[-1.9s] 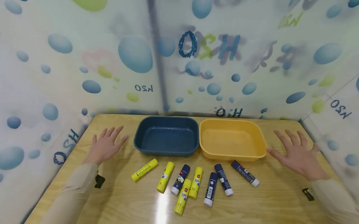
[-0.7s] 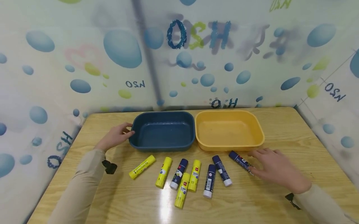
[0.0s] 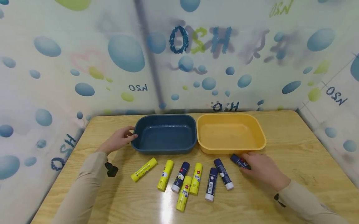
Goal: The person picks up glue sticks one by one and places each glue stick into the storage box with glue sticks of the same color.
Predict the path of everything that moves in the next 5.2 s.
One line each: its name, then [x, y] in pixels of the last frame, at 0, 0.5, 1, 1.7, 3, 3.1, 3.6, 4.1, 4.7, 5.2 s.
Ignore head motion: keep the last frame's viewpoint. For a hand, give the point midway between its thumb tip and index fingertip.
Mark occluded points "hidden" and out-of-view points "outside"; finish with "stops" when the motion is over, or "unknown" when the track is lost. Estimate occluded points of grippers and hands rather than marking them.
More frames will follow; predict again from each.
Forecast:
dark blue glue stick: [242, 163] [241, 166] [241, 165] [238, 146] [219, 134] [219, 136] [212, 138] [206, 140] stops
right hand: [236, 165] [235, 167] [234, 165] [232, 147] [214, 135] [214, 136] [208, 137] [205, 135] [210, 155] [217, 170]

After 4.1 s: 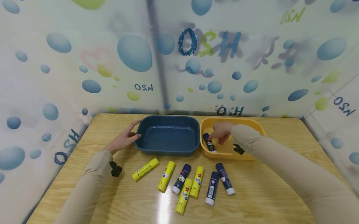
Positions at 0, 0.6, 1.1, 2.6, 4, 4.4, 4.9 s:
dark blue glue stick: [225, 179] [225, 179] [225, 179] [225, 179] [224, 180] [225, 180] [227, 172]
right hand: [208, 138] [213, 158] [221, 174] [227, 183] [214, 174] [214, 174] [217, 165]

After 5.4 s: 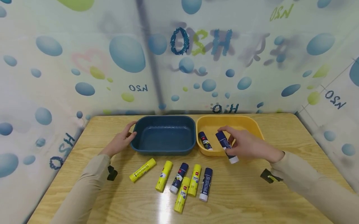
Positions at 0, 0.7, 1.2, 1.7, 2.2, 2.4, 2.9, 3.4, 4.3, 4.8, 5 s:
dark blue glue stick: [227, 147] [225, 129] [222, 132] [218, 136] [211, 138] stops
right hand: [218, 142] [217, 125] [214, 129] [210, 133] [204, 135] [204, 132] [201, 144] [206, 173] [206, 182] [201, 178] [201, 177]

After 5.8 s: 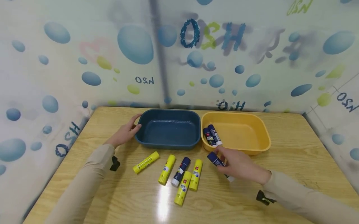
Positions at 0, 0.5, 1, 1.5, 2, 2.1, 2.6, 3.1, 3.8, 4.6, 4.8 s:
dark blue glue stick: [220, 166] [229, 155] [230, 148] [232, 147] [233, 136] [232, 134] [228, 133] [233, 132] stops
right hand: [212, 162] [220, 151] [222, 144] [224, 142] [224, 132] [222, 130] [219, 130] [223, 129] [224, 132] [217, 132] [213, 141]

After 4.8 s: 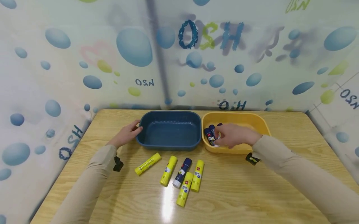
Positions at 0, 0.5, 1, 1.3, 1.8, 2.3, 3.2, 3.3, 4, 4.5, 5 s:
yellow glue stick: [197, 175] [197, 175] [197, 175] [197, 176] [201, 175] [202, 174] [198, 167] [196, 166] [187, 150] [180, 136] [175, 125]
right hand: [213, 142] [203, 160] [200, 173] [196, 171] [194, 171] [194, 170] [190, 163] [189, 162] [180, 145] [174, 132] [169, 121]

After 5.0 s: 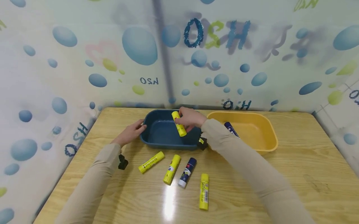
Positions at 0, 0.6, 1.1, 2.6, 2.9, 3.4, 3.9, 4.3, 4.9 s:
yellow glue stick: [179, 124] [171, 126] [163, 132] [154, 133] stops
right hand: [173, 120] [166, 125] [158, 130] [174, 140] [186, 160] [208, 183] [209, 188] [203, 187] [201, 185]

